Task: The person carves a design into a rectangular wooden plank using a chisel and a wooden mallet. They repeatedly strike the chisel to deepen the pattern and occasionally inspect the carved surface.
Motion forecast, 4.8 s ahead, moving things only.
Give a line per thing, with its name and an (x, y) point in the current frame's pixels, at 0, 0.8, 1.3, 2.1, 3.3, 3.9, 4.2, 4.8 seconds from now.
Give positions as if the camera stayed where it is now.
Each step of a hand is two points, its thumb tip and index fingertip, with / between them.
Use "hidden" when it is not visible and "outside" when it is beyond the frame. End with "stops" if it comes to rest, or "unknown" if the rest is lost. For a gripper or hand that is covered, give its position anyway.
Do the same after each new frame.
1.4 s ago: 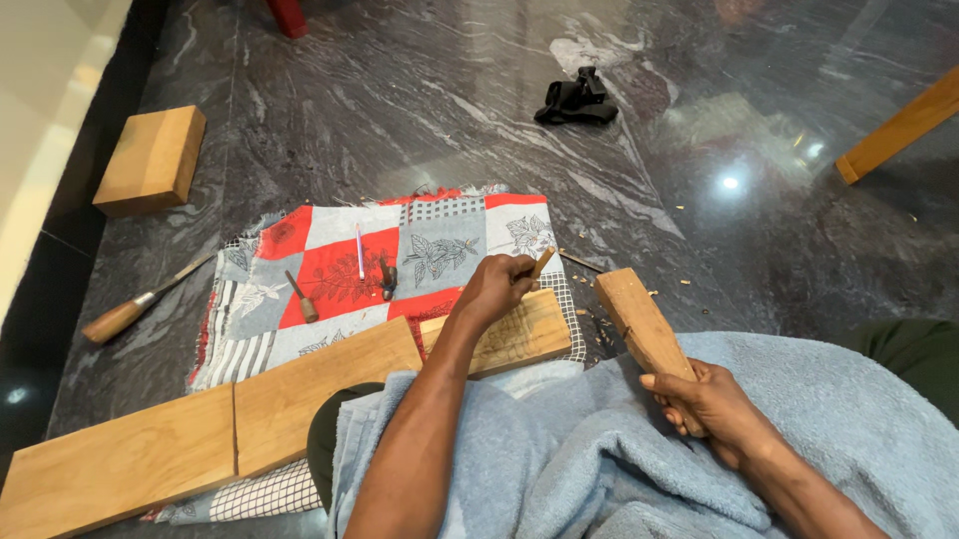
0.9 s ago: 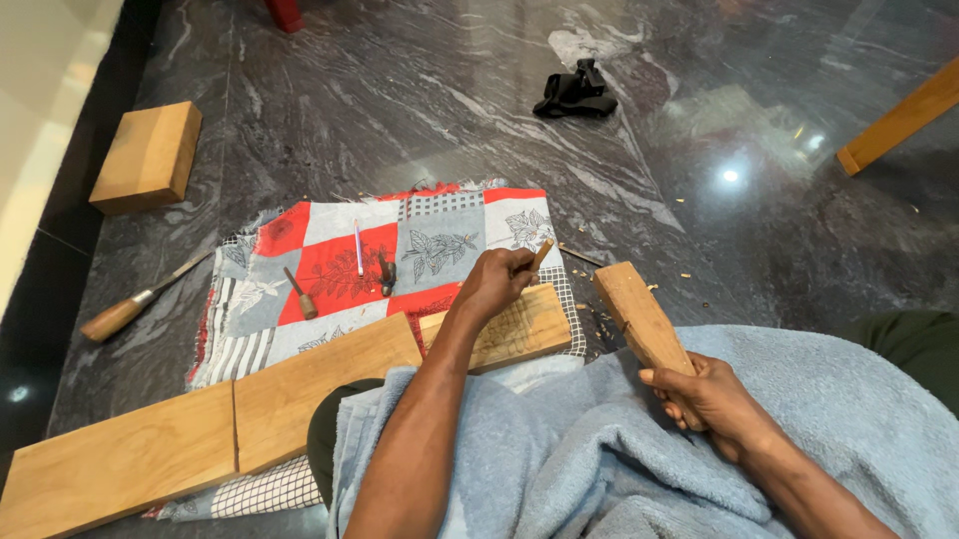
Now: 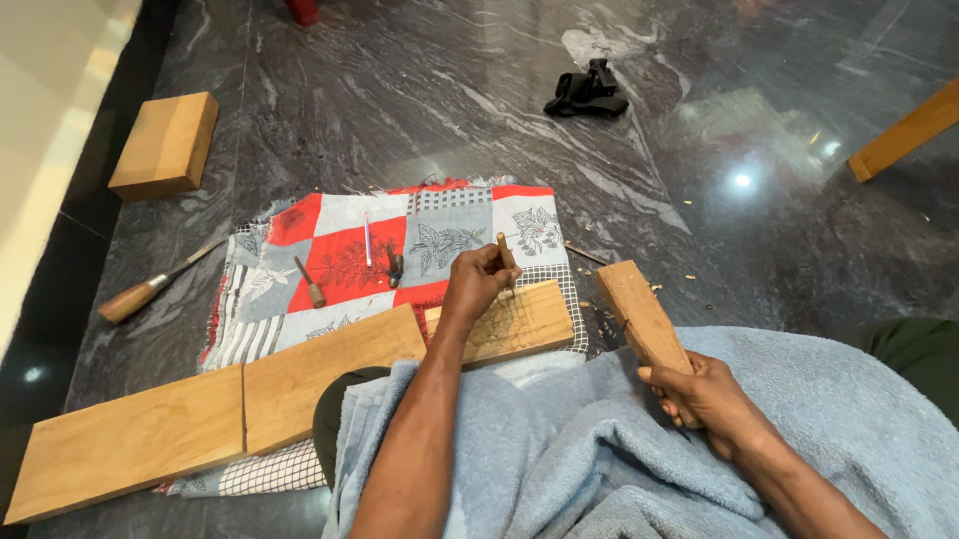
small wooden-handled carving chisel: (508, 259) (509, 261) (515, 268) (511, 268) (510, 272) (517, 281) (474, 248) (416, 262)
wooden block mallet: (649, 335) (647, 334) (637, 191) (641, 216) (635, 198) (559, 262) (628, 260) (637, 316)
left hand: (518, 269)/(514, 267) (518, 272)/(516, 271) (521, 278)/(517, 272) (518, 279)/(515, 274) (517, 282)/(512, 282) (521, 286)/(519, 278) (485, 258)/(484, 257) (428, 257)/(421, 255)
right hand: (645, 374)/(649, 370) (644, 376)/(650, 369) (613, 272)/(643, 225) (633, 276)/(651, 242) (634, 270)/(653, 241) (600, 289)/(618, 255) (630, 321)/(650, 294) (626, 348)/(634, 351)

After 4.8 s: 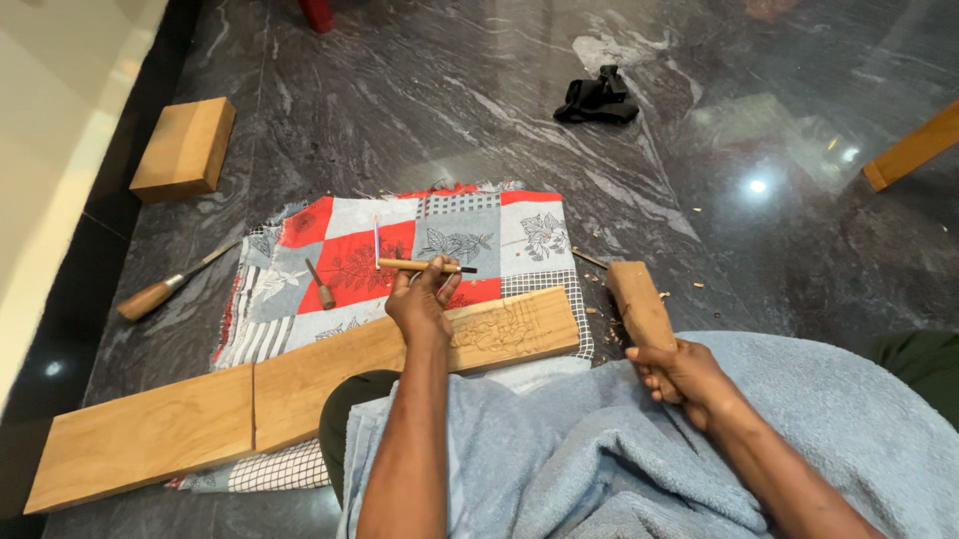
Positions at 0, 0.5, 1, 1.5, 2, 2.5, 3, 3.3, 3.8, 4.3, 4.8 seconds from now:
small wooden-handled carving chisel: (426, 266) (431, 271) (439, 268) (438, 270) (436, 271) (439, 270) (434, 267) (440, 264) stops
wooden block mallet: (646, 323) (625, 331) (624, 330) (624, 330) (621, 329) (621, 325) stops
left hand: (437, 261)/(430, 260) (441, 263)/(440, 263) (450, 261)/(448, 260) (446, 262)/(446, 261) (444, 264)/(445, 263) (446, 260)/(444, 260) (444, 258)/(441, 258) (450, 258)/(446, 257) stops
right hand: (634, 356)/(642, 358) (617, 364)/(630, 353) (619, 363)/(633, 354) (617, 364)/(631, 354) (616, 363)/(629, 355) (616, 358)/(628, 350) stops

